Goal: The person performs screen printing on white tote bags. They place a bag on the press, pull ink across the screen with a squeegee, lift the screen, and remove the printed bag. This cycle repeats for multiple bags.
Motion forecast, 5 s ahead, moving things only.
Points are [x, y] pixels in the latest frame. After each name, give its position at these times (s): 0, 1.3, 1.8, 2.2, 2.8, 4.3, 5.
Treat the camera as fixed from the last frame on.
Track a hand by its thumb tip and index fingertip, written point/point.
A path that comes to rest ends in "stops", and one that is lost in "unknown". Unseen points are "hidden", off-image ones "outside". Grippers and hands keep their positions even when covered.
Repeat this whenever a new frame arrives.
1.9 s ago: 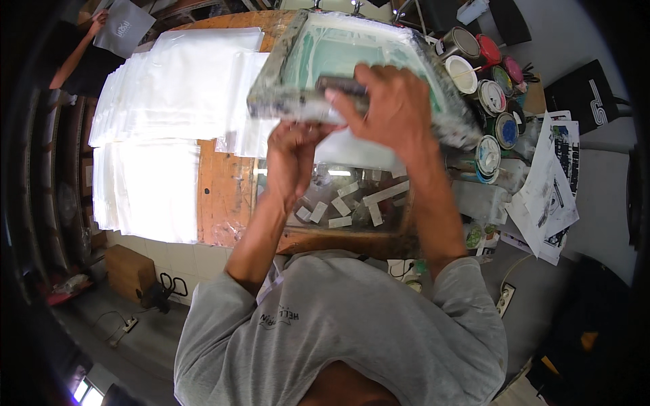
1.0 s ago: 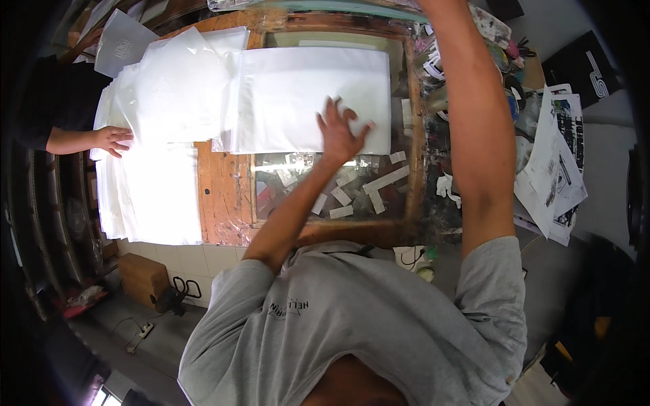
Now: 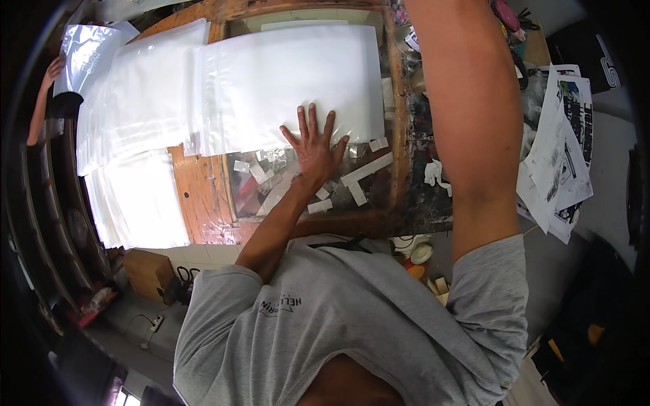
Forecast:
green screen printing frame: hidden [309, 65] [309, 70] [305, 68] [260, 39] outside outside
small dark squeegee: hidden [298, 128] [295, 24] [296, 50] [269, 46] hidden hidden
white translucent plastic bag: [291, 89] [225, 97] stops
left hand: [345, 138]/[333, 113] [284, 156]/[287, 155] [284, 164]/[286, 162] [286, 163]/[282, 159] [239, 100]/[249, 97] [367, 129]/[365, 106] [352, 143]/[346, 123]

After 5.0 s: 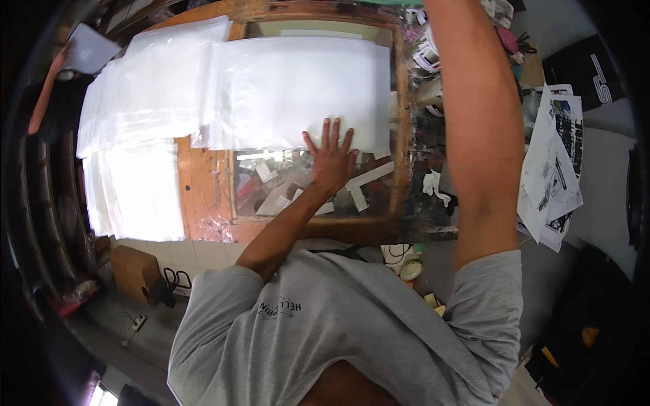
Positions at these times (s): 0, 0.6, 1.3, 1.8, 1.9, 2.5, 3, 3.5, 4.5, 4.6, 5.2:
green screen printing frame: [391, 3] [324, 74] [325, 76] [312, 66] [310, 51] outside outside outside [320, 54] [324, 69] [323, 75]
small dark squeegee: hidden [309, 126] [311, 52] [298, 116] [295, 78] hidden hidden hidden [295, 75] [302, 114] [305, 86]
white translucent plastic bag: [303, 94] [217, 100] [217, 100] [217, 100] [217, 100] [223, 91] [48, 103] stops
white translucent plastic bag: hidden hidden hidden hidden hidden [306, 79] [290, 98] [307, 93] [228, 97] stops
left hand: [356, 151]/[352, 132] [288, 152]/[292, 148] [292, 163]/[292, 163] [282, 152]/[280, 138] [270, 125]/[272, 116] [171, 100]/[156, 103] [359, 122]/[349, 119] [368, 138]/[366, 115] [301, 141]/[292, 118] [282, 147]/[286, 138] [288, 162]/[291, 160]
right hand: outside [324, 146]/[307, 123] [325, 61]/[309, 52] [307, 133]/[309, 112] [277, 92]/[316, 75] outside outside outside [279, 81]/[308, 60] [305, 124]/[306, 104] [315, 96]/[304, 86]

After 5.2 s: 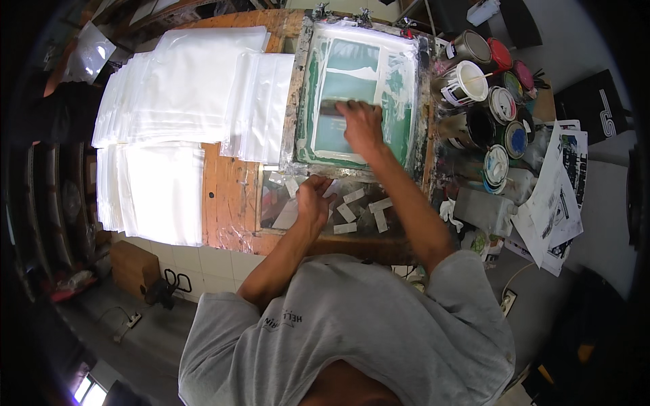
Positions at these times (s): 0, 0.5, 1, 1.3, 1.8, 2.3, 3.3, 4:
green screen printing frame: [360, 99] [357, 98] [365, 62] [359, 28] [377, 24] [392, 29] [395, 31] [358, 97]
small dark squeegee: [341, 108] [343, 123] [362, 65] hidden hidden hidden hidden [341, 145]
white translucent plastic bag: [269, 108] [269, 108] [269, 108] [329, 113] [179, 103] stops
white translucent plastic bag: hidden hidden hidden hidden [325, 113] [331, 112] [341, 115] [269, 109]
left hand: [318, 180]/[320, 178] [319, 180]/[318, 176] [294, 102]/[305, 100] [275, 111]/[271, 111] [374, 145]/[367, 139] [388, 157]/[387, 143] [377, 171]/[373, 151] [317, 175]/[320, 174]
right hand: [349, 119]/[339, 108] [353, 137]/[341, 120] [335, 74]/[379, 66] outside/[406, 26] outside outside/[404, 2] outside/[390, 3] [351, 158]/[337, 140]

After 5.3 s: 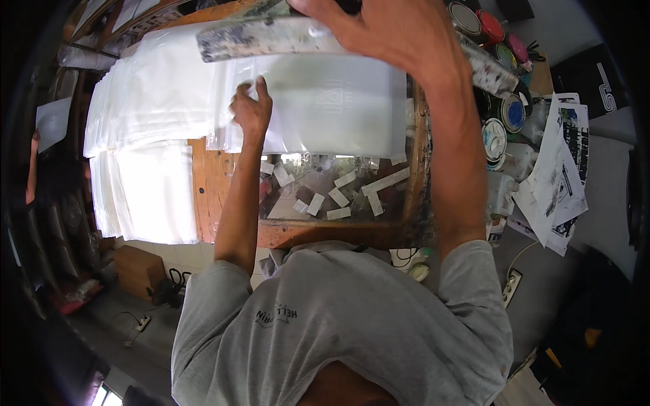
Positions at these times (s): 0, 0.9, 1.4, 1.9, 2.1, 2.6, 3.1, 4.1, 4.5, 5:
green screen printing frame: [340, 36] [351, 9] outside [320, 37] [331, 51] [351, 79] [345, 79] [347, 60] [361, 13] outside
small dark squeegee: hidden hidden hidden hidden hidden [329, 125] [327, 112] [334, 75] hidden hidden
white translucent plastic bag: [317, 105] [55, 146] [55, 146] [55, 146] [55, 146] [55, 146] [55, 146] [55, 146] [55, 146] hidden
white translucent plastic bag: hidden [311, 97] [319, 97] [321, 99] [319, 100] [249, 97] [249, 97] [249, 97] [322, 98] [59, 155]
left hand: [264, 89]/[257, 89] [376, 137]/[366, 134] [385, 149]/[386, 128] [370, 156]/[365, 134] [370, 157]/[366, 137] [303, 151]/[310, 145] [309, 164]/[312, 163] [290, 132]/[297, 113] [278, 100]/[268, 101] [260, 102]/[247, 89]
right hand: [310, 2]/[362, 4] outside outside unknown

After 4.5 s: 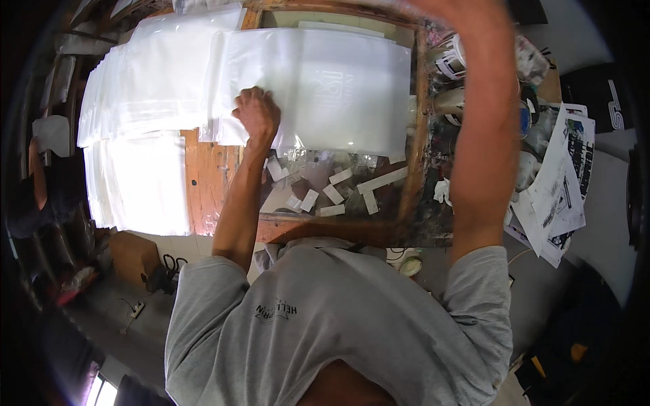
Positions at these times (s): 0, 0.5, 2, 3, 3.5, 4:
green screen printing frame: [361, 5] outside hidden [344, 73] [343, 76] [340, 71]
small dark squeegee: hidden hidden hidden [324, 139] [327, 46] [322, 132]
white translucent plastic bag: [317, 91] [47, 161] stops
white translucent plastic bag: hidden [302, 94] [316, 94] [242, 89] stops
left hand: [271, 92]/[261, 93] [252, 95]/[239, 82] [366, 150]/[360, 126] [308, 159]/[310, 159] [307, 164]/[308, 163] [305, 164]/[305, 151]

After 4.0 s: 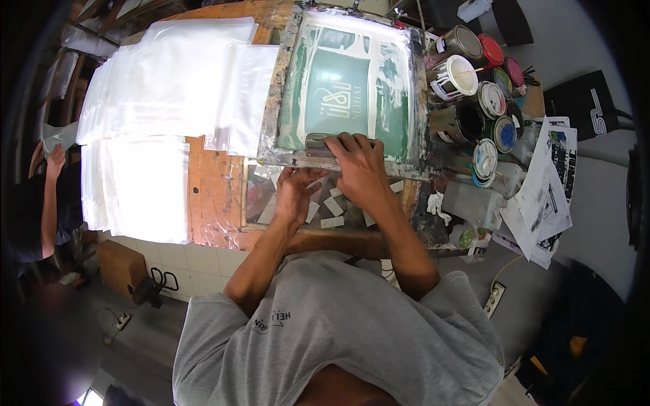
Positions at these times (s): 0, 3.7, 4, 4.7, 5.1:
green screen printing frame: [348, 89] hidden hidden [377, 23] [401, 32]
white translucent plastic bag: [249, 99] [283, 201] [216, 199] [61, 161] [61, 161]
white translucent plastic bag: hidden [316, 132] [316, 132] [316, 107] [322, 107]
left hand: [310, 175]/[309, 163] [209, 209]/[211, 205] [136, 196]/[133, 194] [369, 144]/[363, 139] [379, 151]/[379, 136]

